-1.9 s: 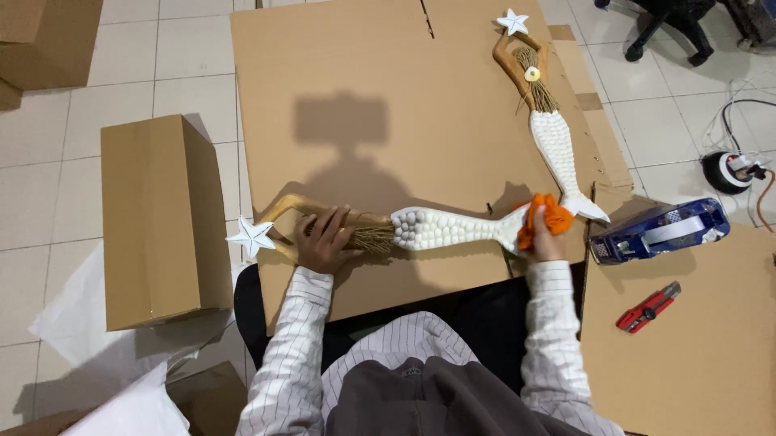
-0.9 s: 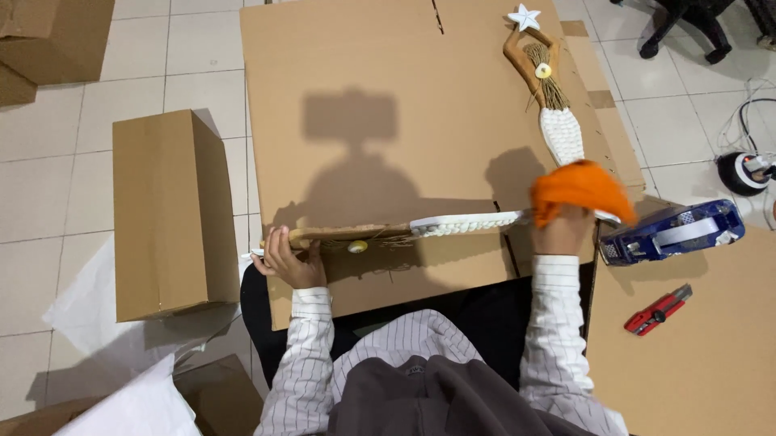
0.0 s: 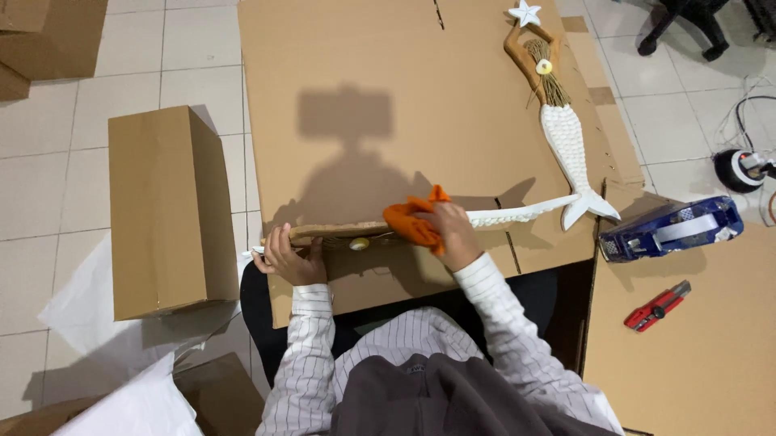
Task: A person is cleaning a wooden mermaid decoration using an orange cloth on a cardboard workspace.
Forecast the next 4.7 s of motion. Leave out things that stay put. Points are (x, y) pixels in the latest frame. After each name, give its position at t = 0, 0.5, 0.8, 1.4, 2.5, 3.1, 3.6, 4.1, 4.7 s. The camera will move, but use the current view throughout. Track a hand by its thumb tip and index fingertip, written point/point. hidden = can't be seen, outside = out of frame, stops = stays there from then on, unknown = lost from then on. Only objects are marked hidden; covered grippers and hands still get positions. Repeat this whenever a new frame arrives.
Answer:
wooden mermaid decoration: (415, 225) (416, 227) (414, 226) (414, 227) (416, 228) (414, 218) (415, 219) (411, 207) (407, 207)
orange cloth: (415, 219) (560, 205) (559, 202) (499, 198) (341, 232) (402, 215) (395, 209) (368, 210) (379, 217)
left hand: (322, 239)/(285, 225) (325, 241)/(289, 226) (324, 239)/(288, 226) (313, 234)/(289, 223) (294, 235)/(289, 223) (302, 227)/(249, 234) (299, 231)/(275, 235) (298, 226)/(279, 243) (298, 225)/(280, 245)
right hand: (423, 239)/(410, 213) (565, 212)/(559, 202) (564, 206)/(564, 190) (520, 194)/(525, 164) (342, 233)/(336, 222) (415, 233)/(402, 209) (406, 235)/(390, 214) (368, 223)/(366, 217) (391, 236)/(379, 209)

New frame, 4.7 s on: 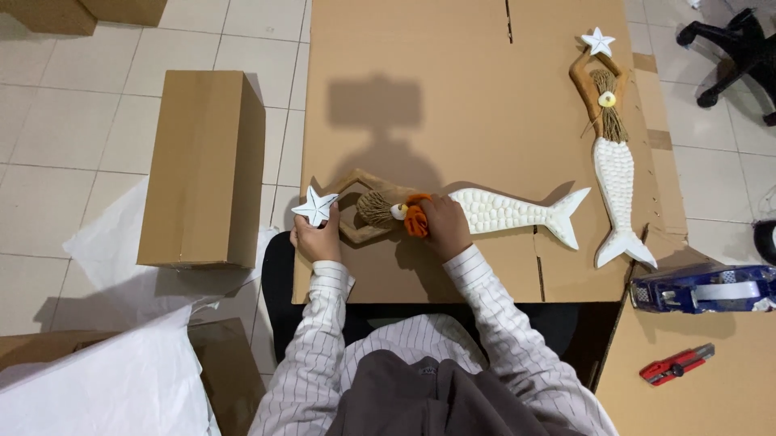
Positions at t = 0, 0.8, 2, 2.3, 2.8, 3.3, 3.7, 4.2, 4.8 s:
orange cloth: (417, 214) (447, 222) (419, 220) (439, 223) (434, 226) (443, 209) (435, 214) (451, 237) (386, 238)
left hand: (337, 207)/(315, 222) (344, 206)/(319, 221) (341, 205)/(319, 220) (342, 205)/(320, 220) (342, 205)/(319, 220) (342, 207)/(319, 221) (341, 208)/(320, 223) (339, 203)/(321, 222) (324, 204)/(316, 201)
right hand: (425, 236)/(418, 207) (444, 227)/(446, 211) (407, 227)/(414, 217) (439, 231)/(440, 221) (448, 222)/(435, 211) (448, 219)/(447, 206) (446, 201)/(439, 201) (452, 244)/(451, 243) (377, 252)/(389, 252)

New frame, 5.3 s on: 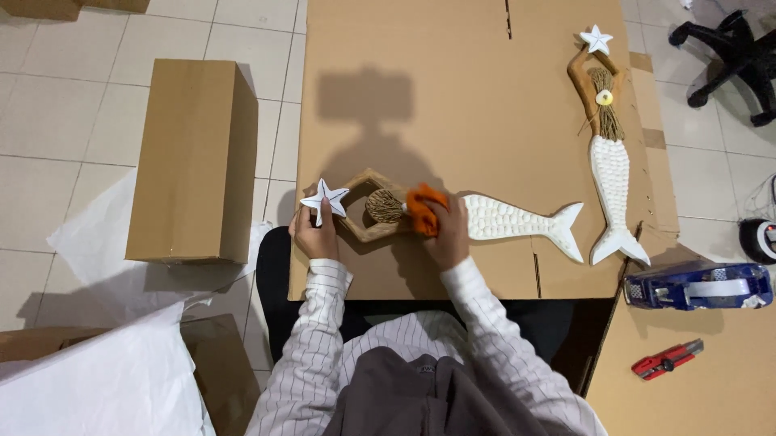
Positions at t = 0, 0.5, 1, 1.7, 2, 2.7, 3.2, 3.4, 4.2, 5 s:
orange cloth: (424, 208) (385, 210) (376, 205) (380, 211) (401, 208) (399, 211) (349, 188) (373, 175) (385, 183) (372, 224)
left hand: (328, 197)/(318, 197) (328, 200)/(320, 222) stops
right hand: (425, 232)/(420, 208) (384, 215)/(390, 212) (378, 231)/(379, 205) (385, 225)/(384, 214) (410, 228)/(403, 210) (407, 227)/(403, 213) (370, 200)/(349, 186) (385, 193)/(374, 174) (384, 194)/(385, 184) (379, 224)/(370, 224)

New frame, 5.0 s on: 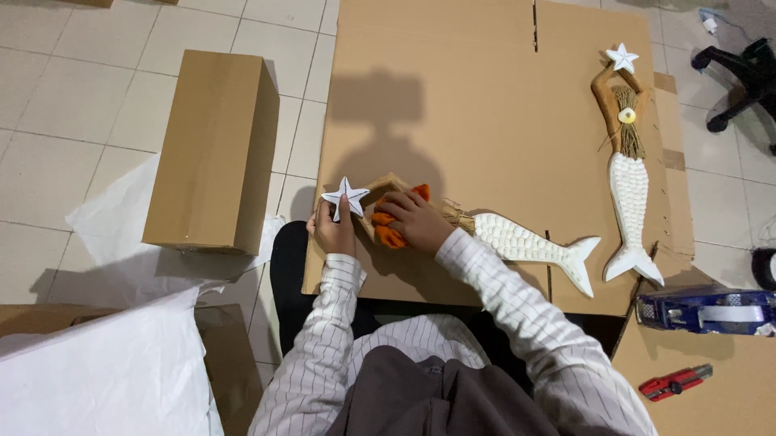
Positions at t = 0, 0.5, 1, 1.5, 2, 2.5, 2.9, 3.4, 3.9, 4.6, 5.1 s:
orange cloth: (390, 224) (390, 219) (377, 215) (379, 225) (367, 191) (368, 194) (363, 197) (383, 179) (400, 178) (398, 178) (478, 208)
right hand: (397, 224)/(389, 224) (384, 228)/(390, 227) (376, 231)/(375, 220) (387, 246)/(381, 227) (367, 201)/(350, 175) (371, 221)/(355, 178) (363, 204)/(356, 186) (389, 191)/(381, 172) (393, 195)/(383, 176) (403, 203)/(393, 179) (474, 222)/(466, 199)

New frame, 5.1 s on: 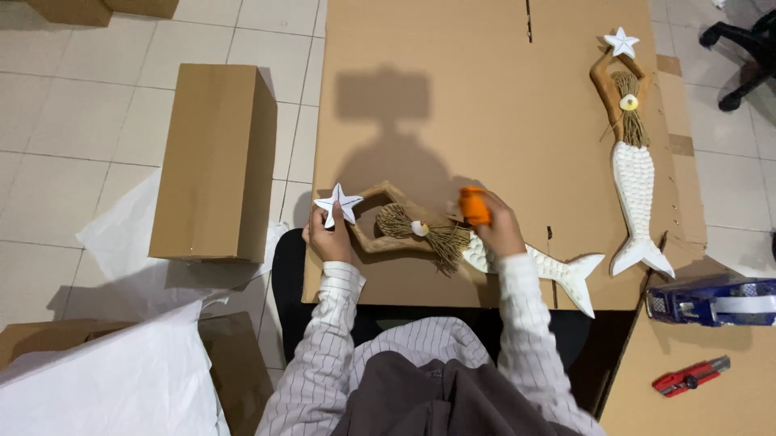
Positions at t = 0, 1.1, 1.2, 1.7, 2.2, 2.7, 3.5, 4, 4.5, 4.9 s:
wooden mermaid decoration: (461, 245) (483, 235) (482, 236) (479, 229) (480, 231) (479, 232) (496, 240) (479, 228) (481, 228) (472, 222)
orange cloth: (474, 206) (485, 218) (487, 213) (385, 212) (473, 228) (421, 203) (399, 211) (351, 205) (408, 181) (482, 217)
left hand: (340, 201)/(332, 212) (348, 205)/(314, 190) (348, 204)/(324, 191) (344, 205)/(338, 198) (343, 205)/(337, 200) (329, 208)/(337, 197) (359, 213)/(354, 203) (368, 213)/(355, 194) (369, 208)/(353, 200) (363, 204)/(348, 198)
right hand: (470, 221)/(461, 198) (473, 242)/(478, 234) (470, 235)/(483, 228) (382, 221)/(382, 191) (481, 256)/(480, 221) (401, 216)/(416, 188) (399, 223)/(398, 207) (351, 207)/(349, 201) (411, 194)/(409, 182) (486, 223)/(480, 206)

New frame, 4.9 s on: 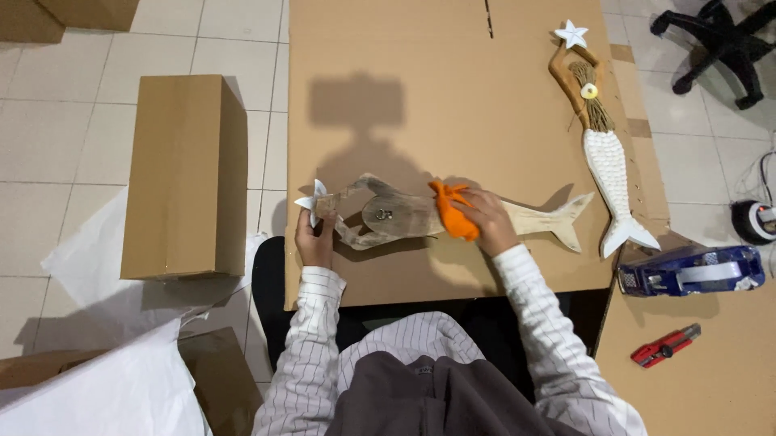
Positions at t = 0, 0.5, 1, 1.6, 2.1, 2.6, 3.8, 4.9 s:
wooden mermaid decoration: (444, 216) (443, 219) (422, 220) stops
orange cloth: (453, 210) (539, 214) (590, 181) (529, 197) (575, 210) (543, 217) (597, 242) (573, 180)
left hand: (335, 206)/(320, 202) (332, 208)/(321, 205) (305, 207)/(292, 209) (303, 206)/(286, 212) (297, 205)/(280, 211) (296, 208)/(279, 214) stops
right hand: (458, 215)/(450, 200) (544, 217)/(544, 207) (576, 189)/(586, 183) (536, 205)/(542, 188) (578, 199)/(579, 195) (523, 234)/(545, 223) (595, 229)/(596, 235) (565, 184)/(578, 177)

